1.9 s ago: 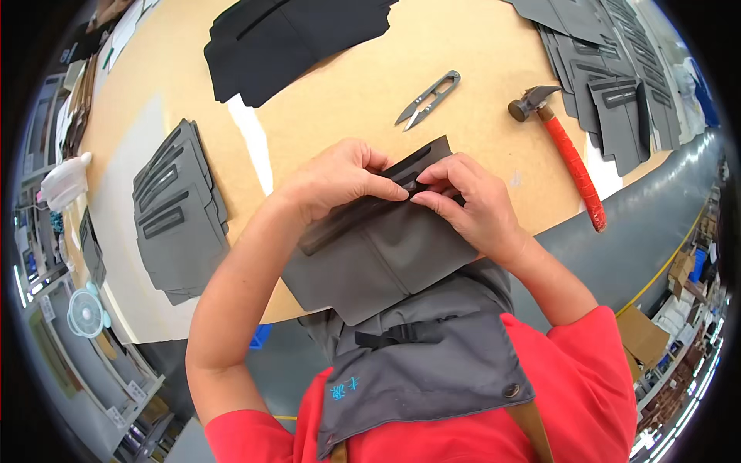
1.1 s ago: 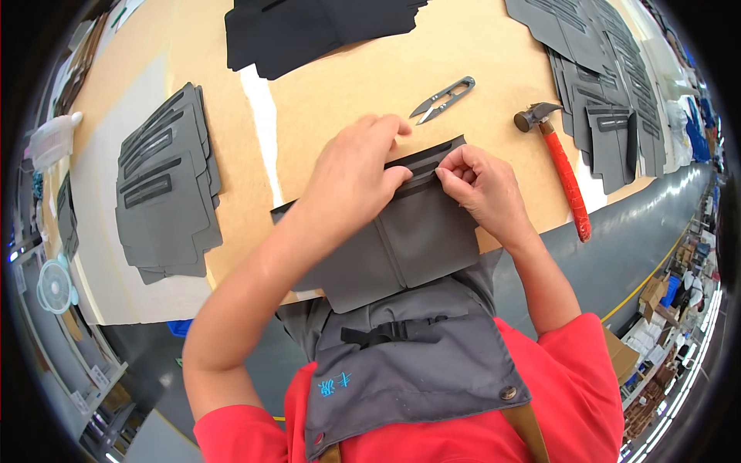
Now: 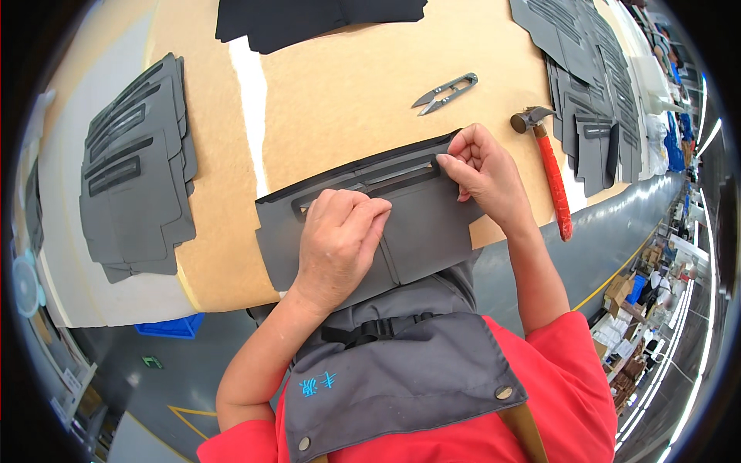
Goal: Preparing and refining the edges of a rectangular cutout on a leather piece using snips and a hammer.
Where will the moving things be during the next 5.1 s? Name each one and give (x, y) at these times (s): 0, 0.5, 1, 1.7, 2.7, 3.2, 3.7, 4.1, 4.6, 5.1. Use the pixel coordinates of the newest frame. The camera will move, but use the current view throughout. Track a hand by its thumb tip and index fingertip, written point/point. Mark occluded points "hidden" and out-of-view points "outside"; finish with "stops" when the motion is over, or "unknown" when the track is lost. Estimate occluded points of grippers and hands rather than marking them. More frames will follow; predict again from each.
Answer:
gray leather panel with rectangular cutout: (375, 215) (368, 228) (389, 208) (367, 216) (356, 223) (368, 226) stops
left hand: (380, 214)/(383, 207) (352, 221)/(346, 203) (320, 209)/(312, 185) (310, 198)/(308, 170) (292, 203)/(269, 154) (296, 193)/(288, 186) (297, 194)/(289, 187) (297, 190)/(288, 186) (301, 188)/(287, 190) (301, 190)/(286, 192)
right hand: (441, 157)/(452, 155) (386, 160)/(391, 129) (376, 145)/(385, 137) (353, 159)/(356, 139) (330, 190)/(333, 177) (335, 194)/(332, 186) (355, 202)/(322, 189) stops

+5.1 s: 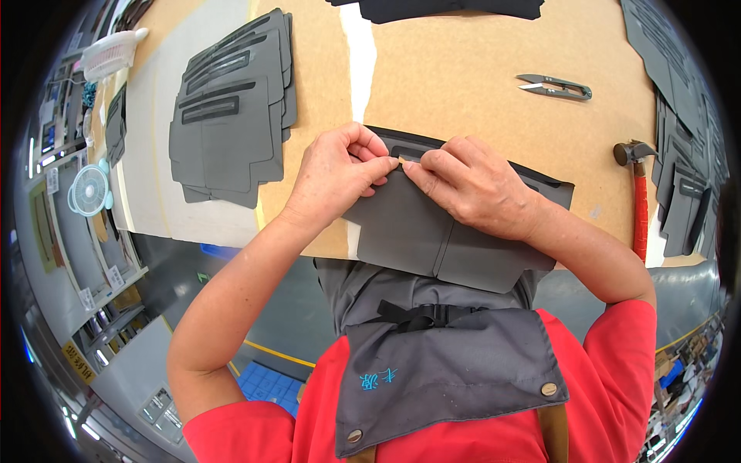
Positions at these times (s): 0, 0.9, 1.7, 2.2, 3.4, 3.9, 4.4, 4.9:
gray leather panel with rectangular cutout: (453, 214) (453, 214) (452, 212) (440, 218) (441, 225) (442, 231) stops
left hand: (397, 161)/(381, 159) (386, 160)/(379, 156) (384, 193)/(411, 164) (388, 207)/(414, 178) (416, 226)/(435, 192) (428, 239)/(447, 205) (428, 241)/(452, 207) (429, 244)/(453, 214)
right hand: (442, 189)/(412, 164) (437, 190)/(413, 164) (463, 187)/(432, 169) (467, 200)/(448, 179) (477, 212)/(468, 197) (489, 228)/(470, 208) (494, 225)/(475, 209) (494, 230)/(483, 216)

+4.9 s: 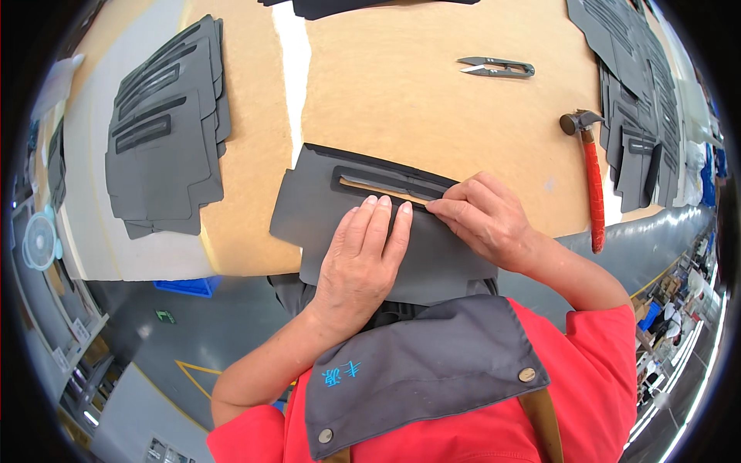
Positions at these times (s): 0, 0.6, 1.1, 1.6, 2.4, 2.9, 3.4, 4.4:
gray leather panel with rectangular cutout: (397, 227) (389, 225) (379, 217) (376, 221) (375, 219) (376, 200) (391, 126) (403, 132)
left hand: (385, 242)/(406, 207) (370, 239)/(398, 201) (370, 236)/(408, 198) (399, 243)/(421, 207) (415, 250)/(441, 217) (407, 244)/(436, 217) (313, 169)/(339, 146) (328, 186)/(317, 182)
right hand: (449, 216)/(438, 204) (452, 220)/(440, 205) (454, 218)/(433, 197) (463, 223)/(442, 211) (478, 230)/(459, 215) (492, 204)/(480, 191) (426, 161)/(427, 156) (372, 187)/(358, 180)

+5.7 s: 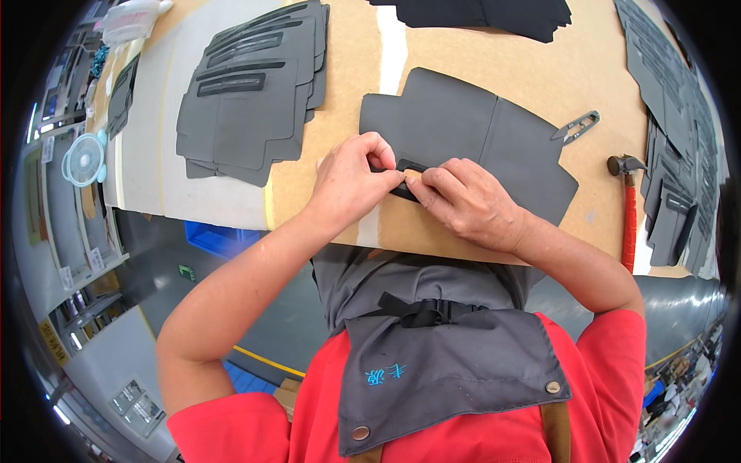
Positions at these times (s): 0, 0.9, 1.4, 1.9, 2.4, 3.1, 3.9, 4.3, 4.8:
gray leather panel with rectangular cutout: (475, 150) (474, 150) (477, 156) (478, 156) (473, 151) (461, 146) (458, 150) stops
left hand: (396, 175)/(380, 171) (402, 165)/(390, 159) (399, 166)/(394, 158) unknown
right hand: (437, 199)/(416, 179) (438, 200)/(413, 179) (443, 191)/(418, 172) (451, 200)/(421, 177) (448, 192)/(445, 180) (449, 194)/(430, 181) (454, 208)/(444, 191) (458, 210)/(444, 196) (461, 212)/(460, 204)

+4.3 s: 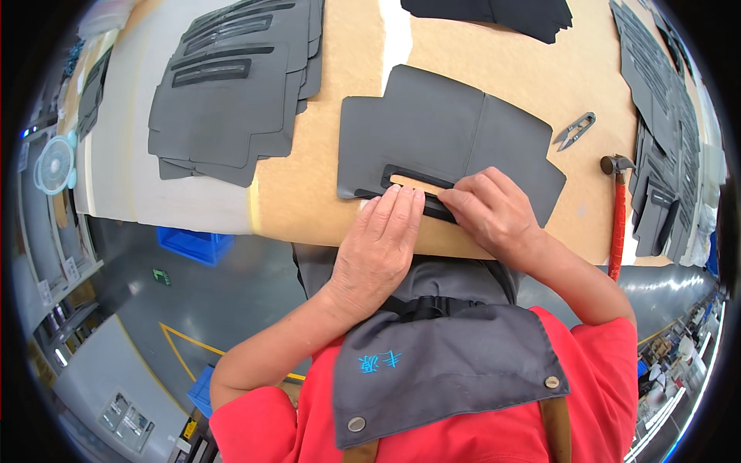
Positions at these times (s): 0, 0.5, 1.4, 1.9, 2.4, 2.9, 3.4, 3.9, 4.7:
gray leather panel with rectangular cutout: (459, 147) (462, 150) (460, 158) stops
left hand: (397, 232)/(421, 193) (397, 229)/(422, 191) (408, 240)/(437, 207) (415, 247)/(440, 211) unknown
right hand: (458, 207)/(446, 193) (461, 209)/(461, 201) (469, 221)/(463, 209) (475, 228)/(464, 213) (478, 231)/(464, 214) (477, 240)/(459, 218) (479, 238)/(467, 219) (482, 237)/(470, 217) (490, 241)/(475, 223)

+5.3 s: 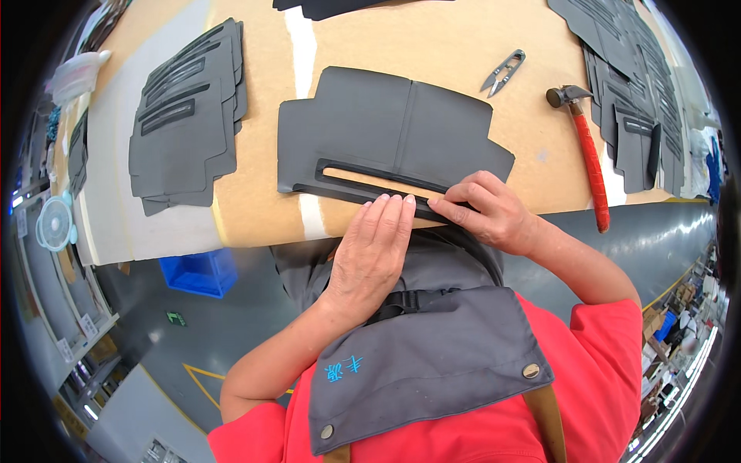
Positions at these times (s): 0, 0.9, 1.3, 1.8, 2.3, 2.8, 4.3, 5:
gray leather panel with rectangular cutout: (396, 141) (397, 142) (398, 142) (398, 143) (390, 130) (389, 131) (386, 127) (396, 123)
red-handled hammer: (589, 148) (589, 148) (589, 148) (589, 148) (587, 146) (530, 179) (502, 137) (586, 148)
left hand: (391, 237)/(416, 200) (400, 236)/(428, 204) (405, 239)/(434, 208) (405, 240)/(434, 210) (403, 223)/(433, 192) (406, 225)/(406, 189) (370, 217)/(368, 190) (333, 154)/(329, 150)
right hand: (458, 213)/(439, 199) (469, 211)/(457, 199) (475, 219)/(454, 205) (478, 216)/(452, 208) (564, 130)/(579, 116) (522, 189)/(525, 149) (507, 149)/(495, 110) (385, 171)/(360, 157)

